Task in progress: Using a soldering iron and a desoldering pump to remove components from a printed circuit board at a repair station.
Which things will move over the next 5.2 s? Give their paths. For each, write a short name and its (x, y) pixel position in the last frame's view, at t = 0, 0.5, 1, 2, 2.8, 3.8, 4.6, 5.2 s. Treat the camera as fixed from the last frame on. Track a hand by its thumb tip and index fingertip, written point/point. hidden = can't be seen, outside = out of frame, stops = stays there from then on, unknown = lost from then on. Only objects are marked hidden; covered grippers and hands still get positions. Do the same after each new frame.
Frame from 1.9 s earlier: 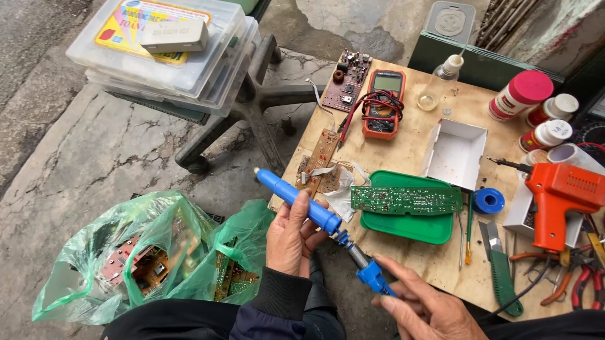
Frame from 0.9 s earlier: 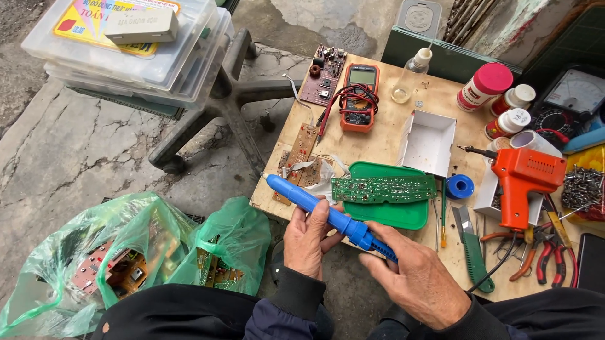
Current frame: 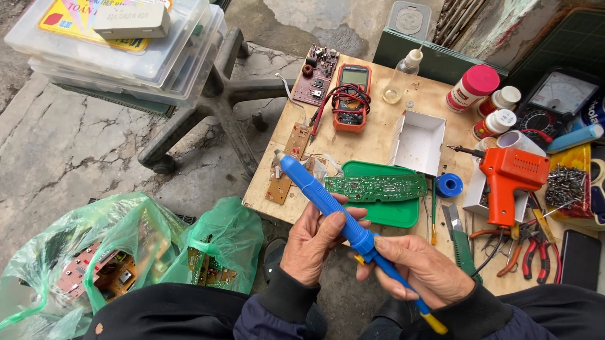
blue desoldering pump barrel: (321, 198) (326, 197) (317, 229) (322, 234) (302, 217) (330, 229) (294, 228) (298, 228)
blue and yellow pump plunger with spring: (392, 272) (389, 285) (376, 294) (370, 276) (365, 250) (422, 225) (380, 259) (360, 272)
left hand: (340, 218)/(344, 202) (333, 198)/(330, 156) (274, 170)/(299, 176) (292, 198)/(303, 200) (256, 183)/(269, 184) (289, 215)/(301, 220) (250, 203)/(264, 202) (261, 192)/(270, 193)
right hand: (376, 240)/(354, 263) (378, 245)/(350, 277) (362, 288)/(352, 306) (401, 222)/(348, 250) (344, 276)/(364, 224) (364, 230)/(380, 197) (429, 252)/(400, 227) (377, 283)/(362, 262)

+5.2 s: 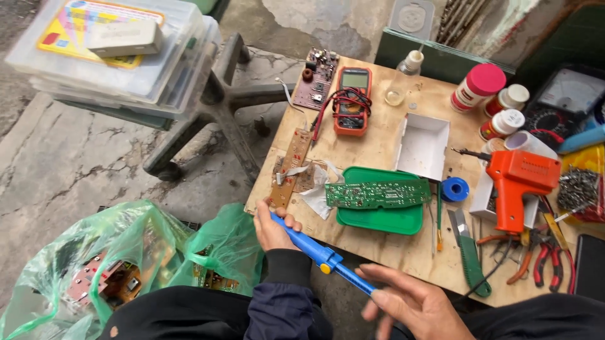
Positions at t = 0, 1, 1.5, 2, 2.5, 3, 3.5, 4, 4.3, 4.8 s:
blue desoldering pump barrel: (298, 237) (321, 245) (283, 217) (304, 218) (305, 218) (306, 217) (302, 217) (297, 219) (287, 220) (324, 233)
blue and yellow pump plunger with spring: (359, 282) (360, 286) (344, 276) (348, 300) (342, 305) (342, 308) (345, 311) (356, 299) (361, 279) (368, 285)
left hand: (259, 201)/(269, 202) (296, 211)/(305, 215) (251, 185)/(259, 184) (281, 177)/(293, 186) (287, 176)/(291, 174) (287, 177)/(291, 172) (282, 175)/(286, 168) (272, 176)/(284, 171) (252, 186)/(264, 189) (296, 190)/(305, 198)
right hand: (375, 295)/(361, 272) (369, 240)/(332, 260) (425, 250)/(370, 243) (340, 247)/(321, 251) (320, 261)/(320, 249) (318, 261)/(319, 247) (328, 243)/(315, 243) (341, 249)/(317, 246) (395, 268)/(361, 262) (394, 242)/(348, 250)

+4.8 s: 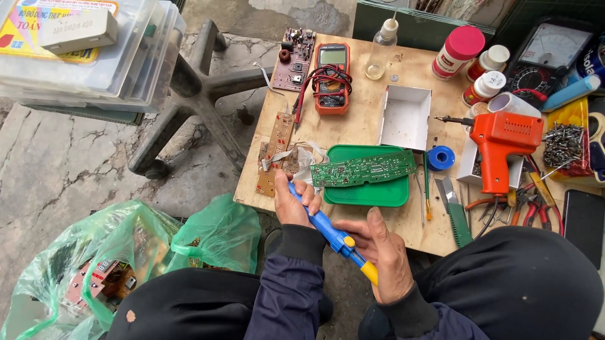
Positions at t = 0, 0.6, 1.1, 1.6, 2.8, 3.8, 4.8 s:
blue desoldering pump barrel: (312, 212) (290, 210) (293, 207) (294, 208) (293, 205) (290, 194) (280, 238)
blue and yellow pump plunger with spring: (356, 258) (349, 278) (342, 282) (348, 283) (363, 266) (356, 270) (385, 279)
left hand: (280, 173)/(290, 180) (259, 169)/(272, 176) (264, 161)/(281, 166) (260, 158)/(278, 166) (275, 158)/(283, 181) (274, 154)/(290, 172) (281, 191)/(289, 193)
right hand: (375, 212)/(334, 225) (356, 227)/(327, 229) (313, 242)/(306, 230) (323, 230)/(304, 242) (329, 246)/(339, 255) (315, 251)/(321, 281) (355, 263)/(351, 282)

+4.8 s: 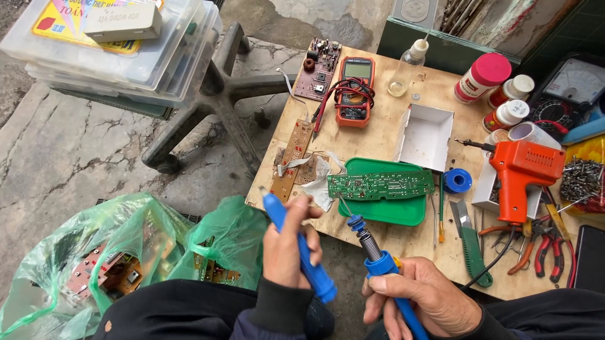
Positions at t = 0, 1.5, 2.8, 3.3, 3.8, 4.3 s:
blue desoldering pump barrel: (299, 247) (321, 259) (329, 272) stops
blue and yellow pump plunger with spring: (402, 300) (398, 279) (385, 305) (384, 306) stops
left hand: (304, 200)/(310, 202) (343, 222)/(340, 199) (345, 237)/(360, 220) (339, 242)/(355, 224) stops
right hand: (372, 281)/(366, 299) (378, 267)/(379, 252) (367, 223)/(355, 213) (362, 228)/(350, 218) (360, 233)/(348, 222) (357, 236)/(347, 220)

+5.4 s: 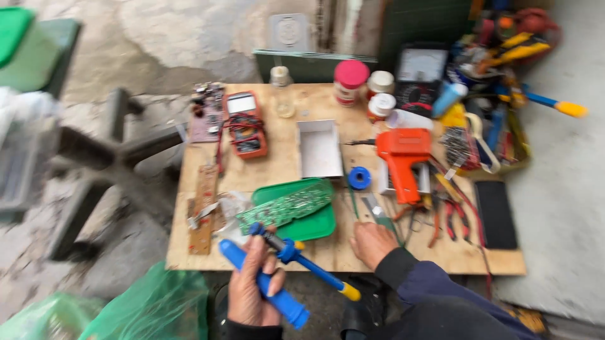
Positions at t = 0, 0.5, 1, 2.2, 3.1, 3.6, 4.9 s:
blue desoldering pump barrel: (263, 281) (253, 288) (226, 305) (223, 317) (223, 314) (222, 315) (227, 312)
blue and yellow pump plunger with spring: (312, 267) (301, 285) (282, 284) (253, 279) (269, 287) (267, 288) (272, 286)
bent white wire: (346, 206) (346, 206) (375, 230) (243, 318) (239, 331) (233, 332) (252, 319)
left hand: (259, 240)/(269, 229) (248, 239)/(252, 229) (222, 260)/(229, 236) (208, 276)/(220, 258) (200, 271)/(212, 254) (200, 271)/(214, 256) (203, 266)/(213, 254)
right hand: (354, 239)/(362, 236) (365, 249)/(369, 249) (363, 226)/(363, 227) (198, 282)/(206, 277) (201, 290)/(207, 289) (197, 293)/(205, 292) (210, 288)/(216, 285)

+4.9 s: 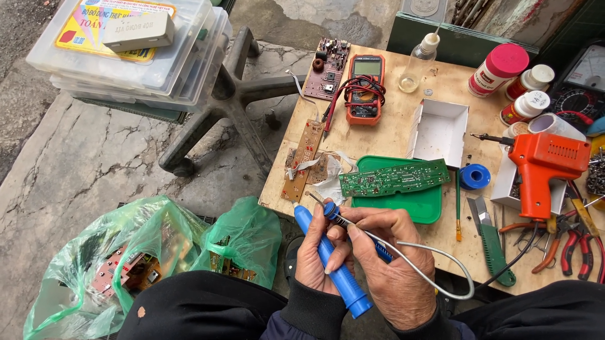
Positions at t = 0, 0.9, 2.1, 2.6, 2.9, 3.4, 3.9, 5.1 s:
blue and yellow pump plunger with spring: (381, 251) (381, 251) (384, 265) (389, 279) (388, 282) (395, 280) (393, 279) (388, 275)
bent white wire: (418, 270) (441, 243) (439, 248) (438, 250) (437, 251) (446, 248) (441, 254) (437, 259)
left hand: (317, 210)/(329, 203) (362, 219)/(361, 217) (361, 219)/(361, 224) stops
right hand: (353, 229)/(360, 228) (377, 215)/(386, 216) (377, 223)/(385, 222) (374, 223)/(383, 224) (372, 224)/(380, 225) (379, 220)/(387, 221) (379, 223)/(387, 224) (377, 224)/(386, 225)

